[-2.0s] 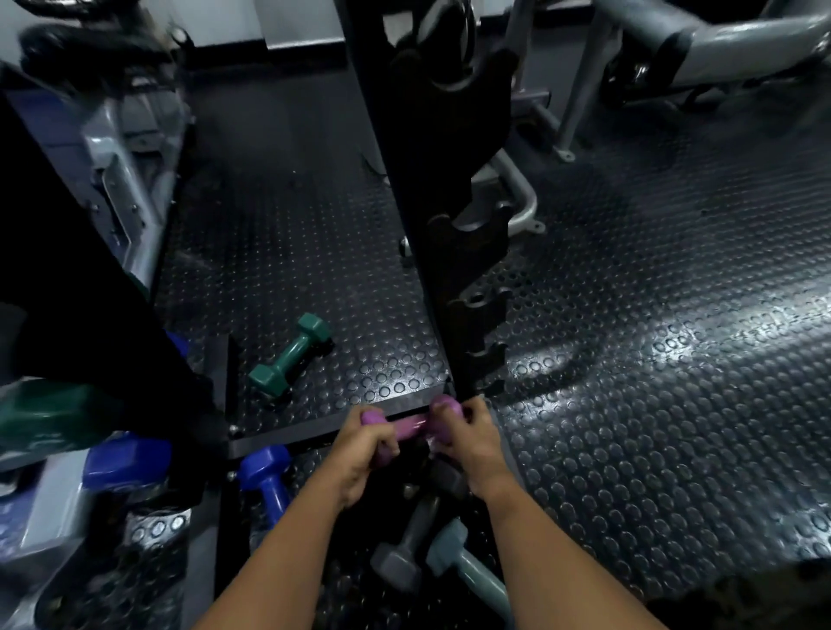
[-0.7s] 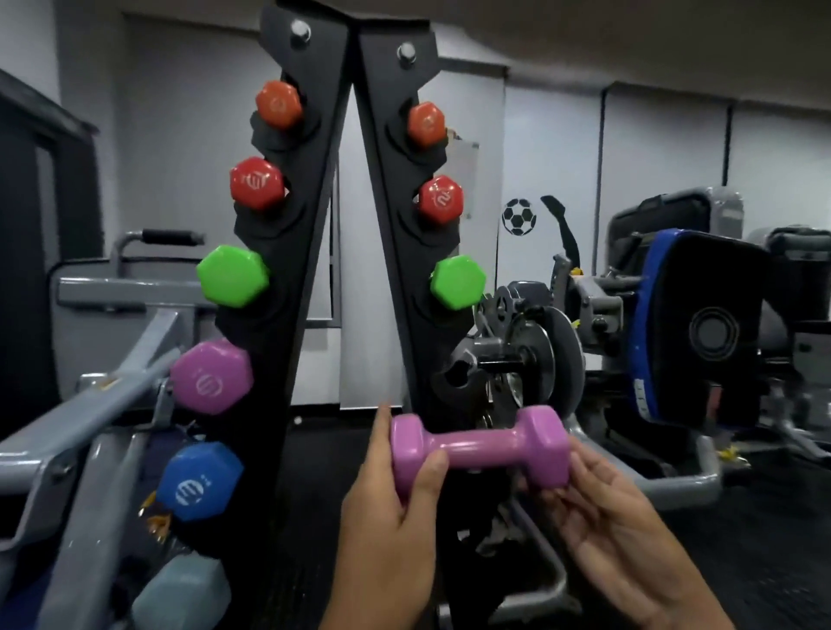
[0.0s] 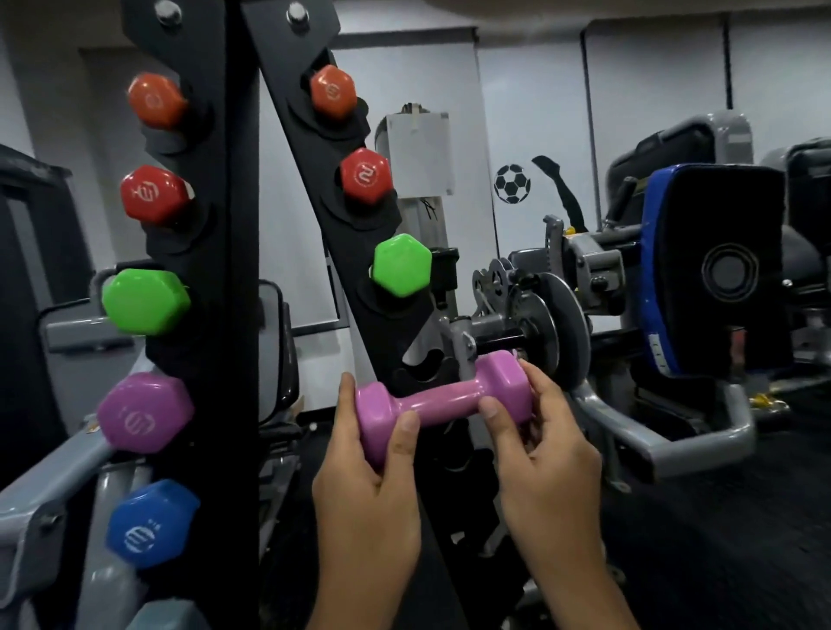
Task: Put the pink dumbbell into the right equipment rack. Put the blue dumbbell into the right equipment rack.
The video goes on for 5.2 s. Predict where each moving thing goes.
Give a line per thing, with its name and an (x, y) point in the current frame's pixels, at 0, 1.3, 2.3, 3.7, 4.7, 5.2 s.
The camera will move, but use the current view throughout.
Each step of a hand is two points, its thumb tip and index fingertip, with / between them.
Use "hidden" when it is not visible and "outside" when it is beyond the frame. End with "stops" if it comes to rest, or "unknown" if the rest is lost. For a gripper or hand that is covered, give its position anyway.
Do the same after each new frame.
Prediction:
pink dumbbell: (444, 404) (473, 414) (462, 339) (426, 357) hidden hidden
left hand: (420, 420)/(358, 365) (494, 509)/(474, 427) (383, 387)/(358, 352) (381, 387)/(354, 343) outside outside
right hand: (490, 401)/(519, 356) (480, 379)/(464, 397) (450, 322)/(461, 308) (427, 353)/(437, 315) outside outside

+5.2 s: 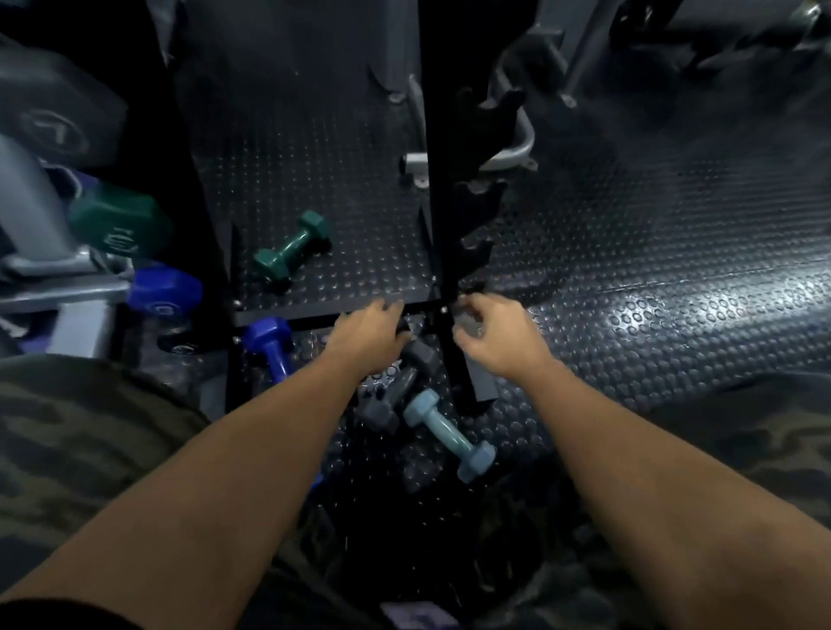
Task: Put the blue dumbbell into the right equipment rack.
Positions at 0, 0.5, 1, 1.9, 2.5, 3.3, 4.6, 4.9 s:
blue dumbbell: (317, 481) (317, 481) (317, 481) (278, 458) (298, 428) (335, 307) outside outside
left hand: (410, 334)/(397, 304) (347, 361)/(328, 343) (251, 376)/(231, 377) (268, 431)/(255, 425) (270, 419)/(247, 429) (312, 310)/(279, 308) outside outside
right hand: (452, 328)/(457, 308) (416, 342)/(422, 335) (339, 353)/(344, 346) (292, 472)/(300, 438) (320, 438)/(335, 416) (377, 317)/(376, 285) outside outside

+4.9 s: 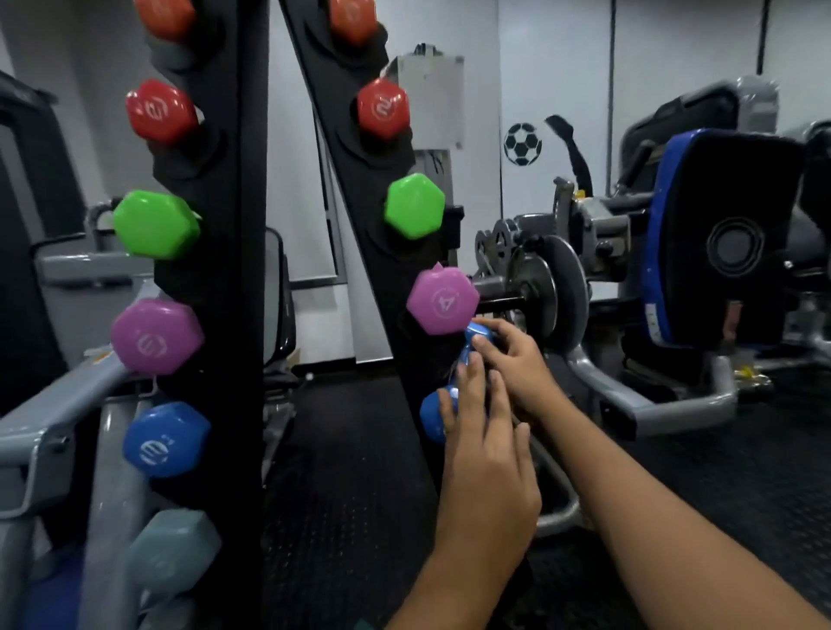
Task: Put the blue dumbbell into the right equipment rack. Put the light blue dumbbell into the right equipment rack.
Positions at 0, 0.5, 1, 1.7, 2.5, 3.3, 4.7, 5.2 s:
blue dumbbell: (454, 384) (462, 386) (471, 390) (457, 393) hidden hidden (461, 393) (461, 393)
light blue dumbbell: outside outside outside outside outside outside outside (520, 622)
left hand: (517, 425)/(489, 368) (460, 453)/(452, 387) (469, 423)/(456, 366) (474, 478)/(457, 403) outside outside outside outside/(448, 592)
right hand: (473, 342)/(467, 327) (473, 337)/(470, 323) (453, 357)/(437, 349) (479, 380)/(471, 354) outside outside outside (571, 623)/(586, 572)

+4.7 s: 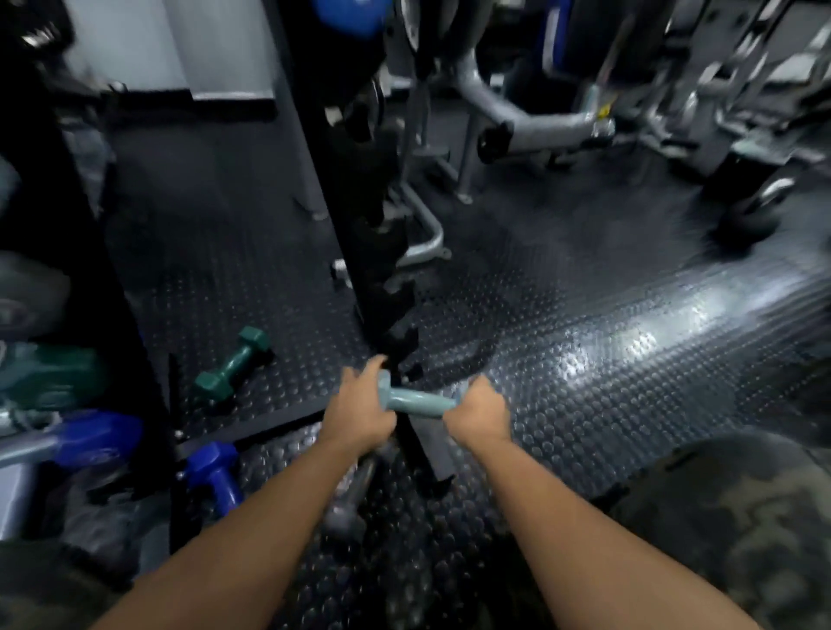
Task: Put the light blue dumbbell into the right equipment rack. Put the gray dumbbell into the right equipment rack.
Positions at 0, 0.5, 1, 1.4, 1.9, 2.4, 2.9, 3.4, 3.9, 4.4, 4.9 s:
light blue dumbbell: (419, 403) (394, 253) (407, 107) (387, 98) (382, 136) (371, 142) (369, 135) (374, 146) stops
left hand: (386, 417)/(383, 365) (364, 280)/(335, 236) (403, 158)/(332, 109) (407, 136)/(341, 88) (387, 142)/(360, 100) (383, 123)/(353, 73) (390, 117)/(357, 64) (347, 201)/(304, 171) (286, 392)/(248, 374) (261, 460)/(238, 456) (252, 475)/(232, 471)
right hand: (458, 413)/(469, 397) (443, 249)/(460, 218) (444, 94)/(459, 42) (411, 74)/(412, 28) (366, 112)/(353, 102) (375, 100)/(352, 88) (382, 73)/(391, 60) (359, 199)/(382, 175) (321, 373)/(345, 350) (323, 424)/(343, 415) (309, 441)/(324, 422)

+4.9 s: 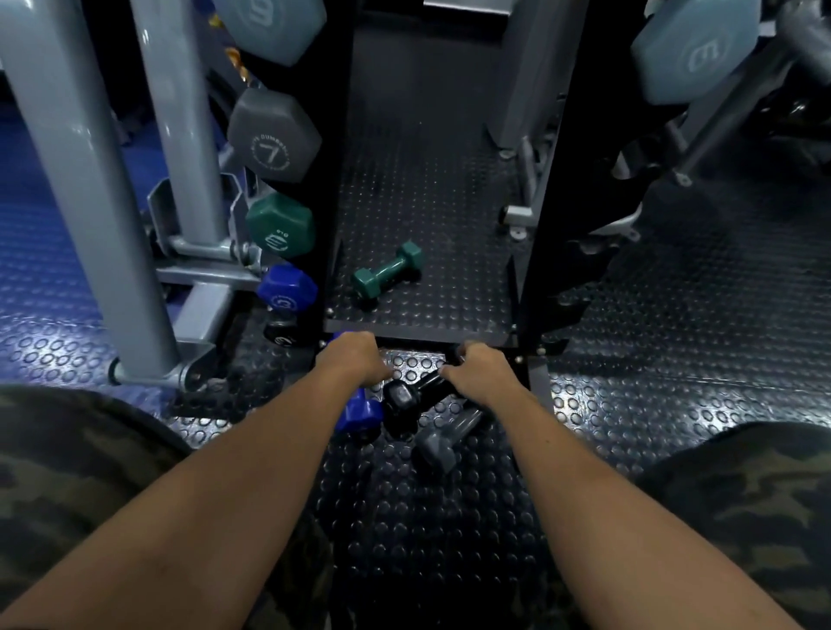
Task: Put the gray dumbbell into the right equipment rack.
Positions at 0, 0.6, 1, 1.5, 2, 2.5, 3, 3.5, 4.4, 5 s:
gray dumbbell: (454, 433) (454, 433) (458, 423) (459, 422) (463, 422) (526, 328) (622, 268) (705, 145) (647, 170) (637, 160)
left hand: (385, 373)/(370, 362) (411, 427)/(396, 420) (444, 432)/(412, 436) (456, 436)/(421, 436) (451, 440)/(423, 426) (492, 337)/(449, 293) (572, 241)/(558, 253) (669, 153)/(629, 149) (658, 157)/(625, 177) (631, 171)/(587, 147)
right hand: (443, 368)/(460, 356) (460, 409)/(466, 410) (477, 404)/(479, 408) (467, 398)/(490, 387) (477, 399)/(497, 402) (565, 325)/(583, 328) (676, 255)/(719, 236) (764, 113)/(813, 80) (636, 108)/(642, 97) (688, 105)/(677, 100)

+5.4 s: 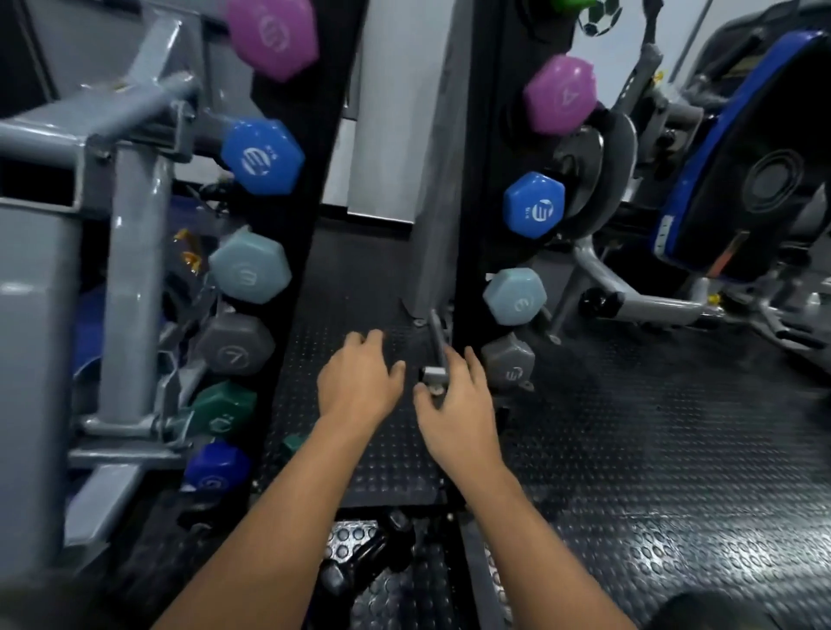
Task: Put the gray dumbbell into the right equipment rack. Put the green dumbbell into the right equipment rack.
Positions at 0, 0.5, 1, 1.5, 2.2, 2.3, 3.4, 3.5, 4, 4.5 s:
dark green dumbbell: (293, 444) (293, 444) (293, 444) (322, 437) (316, 445) (320, 454) (346, 460) (353, 455) (391, 426) (493, 466)
left hand: (402, 358)/(379, 338) (331, 424)/(312, 398) (313, 466)/(303, 440) (324, 441)/(309, 416) (308, 450)/(300, 438) (307, 455)/(301, 442) (323, 455)/(324, 423) (328, 451)/(320, 408) (355, 426)/(348, 379) (482, 462)/(447, 422)
right hand: (419, 381)/(448, 343) (372, 407)/(385, 379) (361, 434)/(369, 412) (348, 430)/(346, 414) (356, 438)/(353, 418) (360, 449)/(355, 420) (368, 451)/(373, 426) (376, 447)/(381, 419) (413, 440)/(435, 403) (533, 484)/(564, 441)

